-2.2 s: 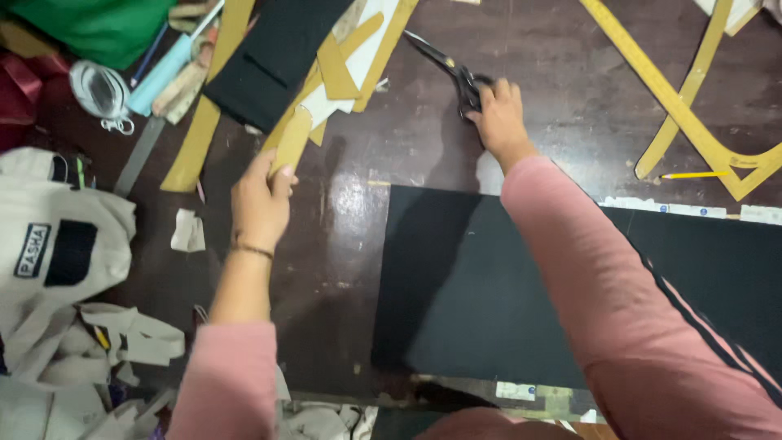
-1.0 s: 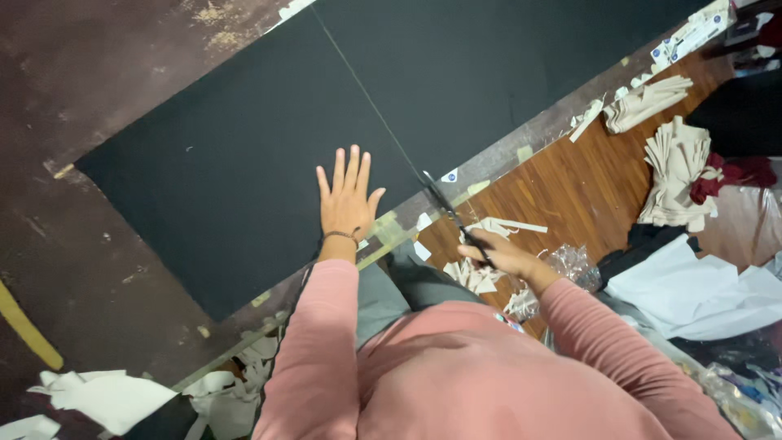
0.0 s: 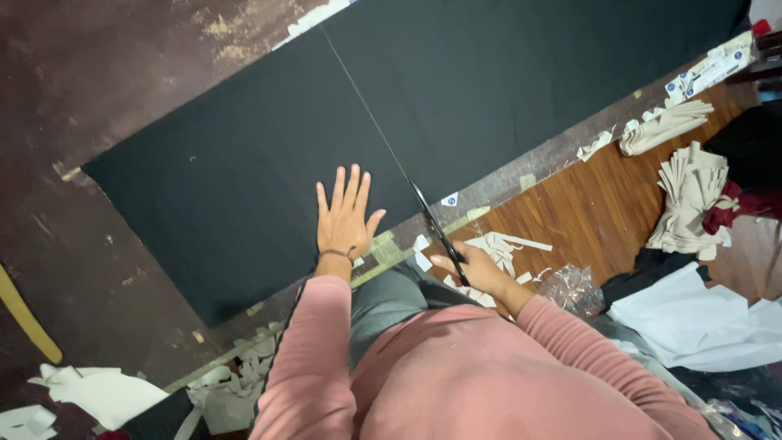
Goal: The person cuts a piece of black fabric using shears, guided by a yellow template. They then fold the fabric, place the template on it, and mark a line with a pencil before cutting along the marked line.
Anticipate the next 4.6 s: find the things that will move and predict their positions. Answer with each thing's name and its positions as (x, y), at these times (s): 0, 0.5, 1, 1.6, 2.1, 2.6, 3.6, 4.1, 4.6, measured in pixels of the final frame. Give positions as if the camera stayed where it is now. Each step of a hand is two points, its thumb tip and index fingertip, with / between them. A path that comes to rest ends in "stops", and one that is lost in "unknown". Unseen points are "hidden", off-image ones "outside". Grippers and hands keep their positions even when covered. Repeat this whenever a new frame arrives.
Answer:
black-handled tailor's shears: (436, 229) (431, 221) (419, 197) (404, 175) (398, 158) (381, 129) (357, 85) (372, 112) (378, 205)
black fabric panel: (248, 177) (248, 177) (248, 177) (248, 177) (248, 177) (248, 177) (248, 177) (274, 192) (264, 175)
left hand: (385, 216)/(370, 180) (387, 217)/(371, 180) (386, 216)/(371, 181) (385, 218)/(370, 181) (384, 218)/(370, 182) (385, 219)/(371, 182) (385, 217)/(371, 181) (391, 244)/(377, 215) (363, 241)/(361, 240)
right hand: (432, 267)/(452, 276) (426, 256)/(441, 264) (412, 233)/(428, 242) (397, 210)/(416, 221) (392, 193)/(410, 204) (371, 161)/(394, 177) (348, 113)/(371, 130) (378, 156)/(399, 140) (425, 214)/(416, 196)

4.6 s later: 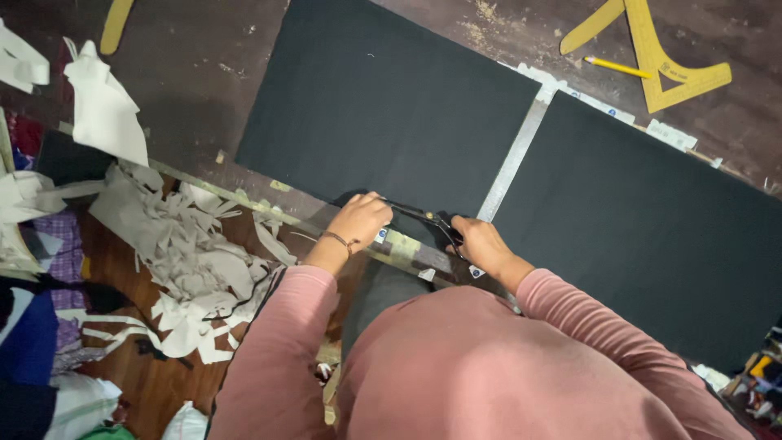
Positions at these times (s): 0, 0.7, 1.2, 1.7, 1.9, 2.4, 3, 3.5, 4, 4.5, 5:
black-handled tailor's shears: (428, 218) (550, 57) (489, 218) (474, 274) (466, 270) (466, 272) (457, 271) (444, 258) (434, 252) stops
black fabric panel: (385, 112) (390, 132) (399, 106) (412, 129) (414, 131) (416, 130) (409, 128) (417, 130) (413, 125) (405, 116) (399, 109)
left hand: (393, 227)/(392, 225) (380, 223)/(353, 200) (343, 205)/(313, 174) (425, 259)/(412, 254) (432, 253)/(409, 253) (431, 255)/(409, 255) (431, 259)/(409, 257) (433, 261)/(412, 259) (431, 260)/(411, 256) (399, 230)/(393, 227) (387, 231)/(382, 229)
right hand: (448, 258)/(458, 241) (524, 97)/(545, 85) (493, 252)/(510, 253) (482, 305)/(494, 300) (480, 303)/(493, 300) (476, 306)/(494, 301) (465, 303)/(482, 299) (457, 290)/(475, 289) (445, 283)/(463, 281) (449, 280)/(467, 282) (445, 285)/(461, 286)

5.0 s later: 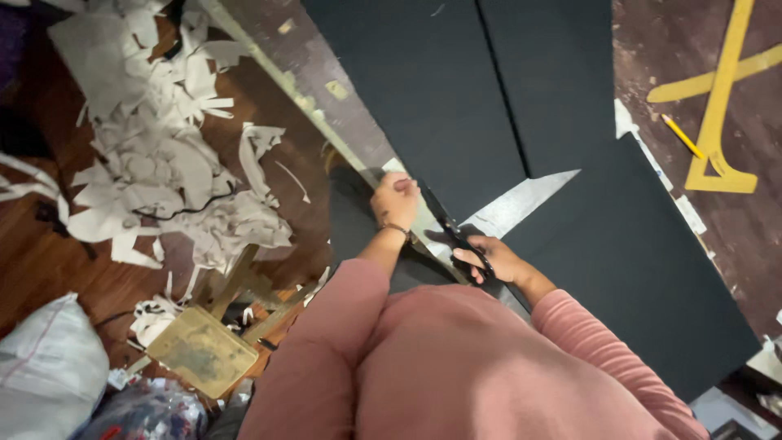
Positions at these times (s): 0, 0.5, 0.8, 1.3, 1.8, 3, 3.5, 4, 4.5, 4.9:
black-handled tailor's shears: (450, 227) (463, 219) (459, 207) (443, 190) (420, 165) (380, 92) (376, 85) (355, 52) (330, 25) outside
black fabric panel: (486, 73) (486, 69) (488, 67) (486, 63) (486, 62) (484, 53) (482, 54) (481, 54) (483, 57) (488, 57)
left hand: (415, 188)/(408, 184) (424, 188)/(414, 185) (423, 191)/(416, 188) (422, 193)/(416, 188) (423, 194)/(417, 189) (388, 131)/(384, 137) (385, 136)/(386, 141) (386, 136)/(386, 140) (383, 139)/(385, 141) (383, 144)/(388, 144)
right hand: (454, 261)/(467, 269) (456, 262)/(468, 269) (449, 254)/(461, 261) (439, 241)/(454, 248) (431, 225)/(447, 232) (416, 190)/(427, 206) (409, 192)/(428, 201) (395, 171)/(417, 178) (383, 155)/(404, 161) (374, 136)/(389, 147)

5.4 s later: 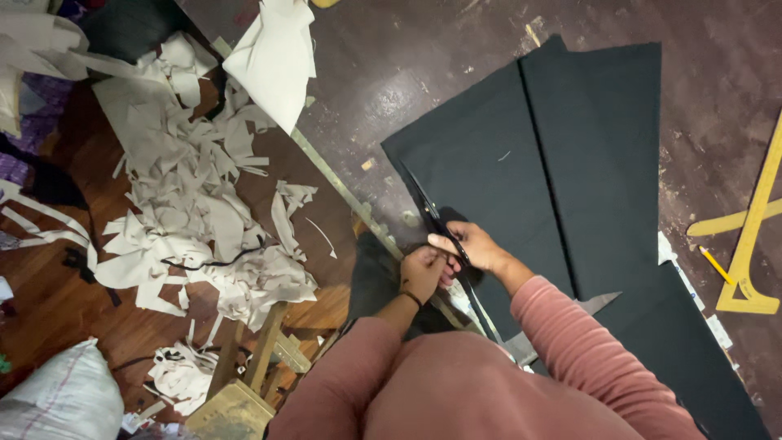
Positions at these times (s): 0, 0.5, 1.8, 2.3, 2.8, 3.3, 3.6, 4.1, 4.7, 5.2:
black-handled tailor's shears: (433, 213) (429, 199) hidden hidden hidden (585, 371) stops
black fabric panel: (540, 181) (544, 180) (542, 193) (542, 193) (542, 193) (542, 193) (542, 193) (538, 189) (582, 148) (582, 141)
left hand: (445, 265)/(449, 263) (448, 265)/(447, 262) (422, 274)/(418, 268) unknown
right hand: (432, 248)/(448, 256) (424, 231)/(441, 241) unknown

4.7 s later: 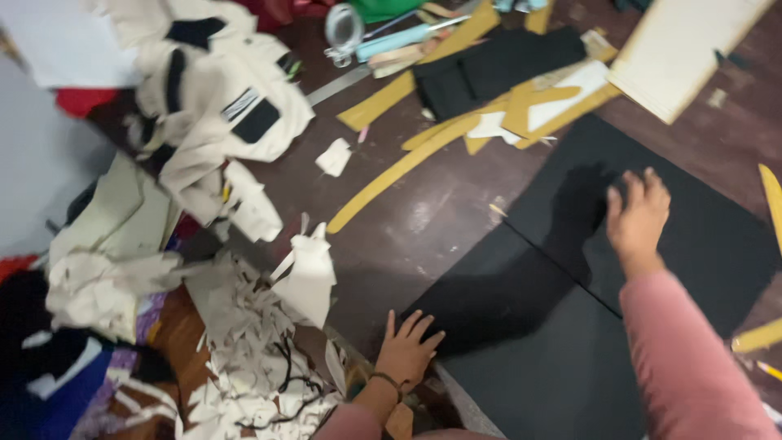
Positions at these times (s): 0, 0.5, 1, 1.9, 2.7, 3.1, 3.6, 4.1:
black fabric panel: (586, 287) (575, 297) (552, 293) (593, 328) (565, 338) (573, 315) (568, 311) (566, 313)
white fabric scrap: (307, 275) (316, 266) (274, 236) (299, 243) stops
left hand: (436, 358)/(445, 341) (374, 328)/(383, 314) (317, 275)/(332, 264) (396, 386)/(425, 354) (402, 350)/(403, 345) (422, 311)/(417, 301) (413, 310)/(403, 304) (404, 316)/(398, 312)
right hand: (612, 201)/(629, 184) (478, 394)/(495, 373) (448, 394)/(468, 372) outside outside outside outside outside

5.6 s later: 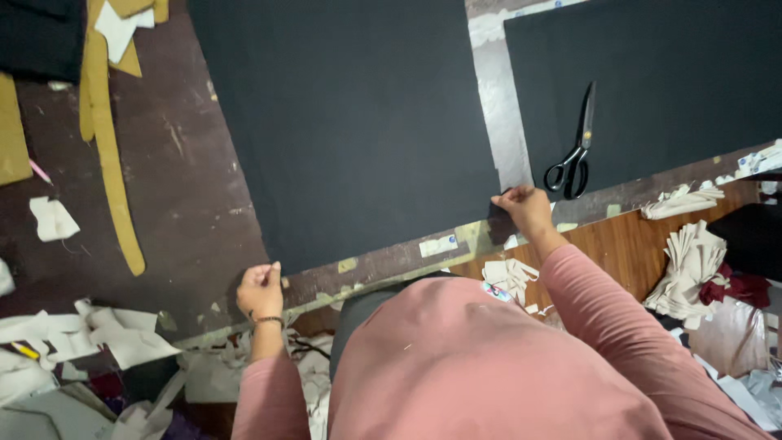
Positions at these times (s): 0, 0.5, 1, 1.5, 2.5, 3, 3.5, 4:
long curved yellow template: (109, 165) (109, 165) (109, 165) (126, 142) (377, 225) (393, 225) (393, 221) (390, 219)
black fabric panel: (354, 98) (345, 102) (372, 103) (365, 122) (365, 122) (365, 122) (365, 122) (360, 130)
left hand: (279, 271)/(270, 274) (279, 279)/(273, 280) (192, 237)/(185, 236) (161, 220)/(165, 217) (337, 260)/(334, 253) (360, 284)/(347, 262) (353, 281)/(340, 261) (281, 276)/(274, 280)
right hand: (496, 206)/(505, 207) (479, 64)/(482, 65) (417, 13)/outside (417, 131)/(413, 127) (460, 209)/(456, 204) (489, 208)/(490, 198) (505, 215)/(494, 211) (504, 216)/(509, 215)

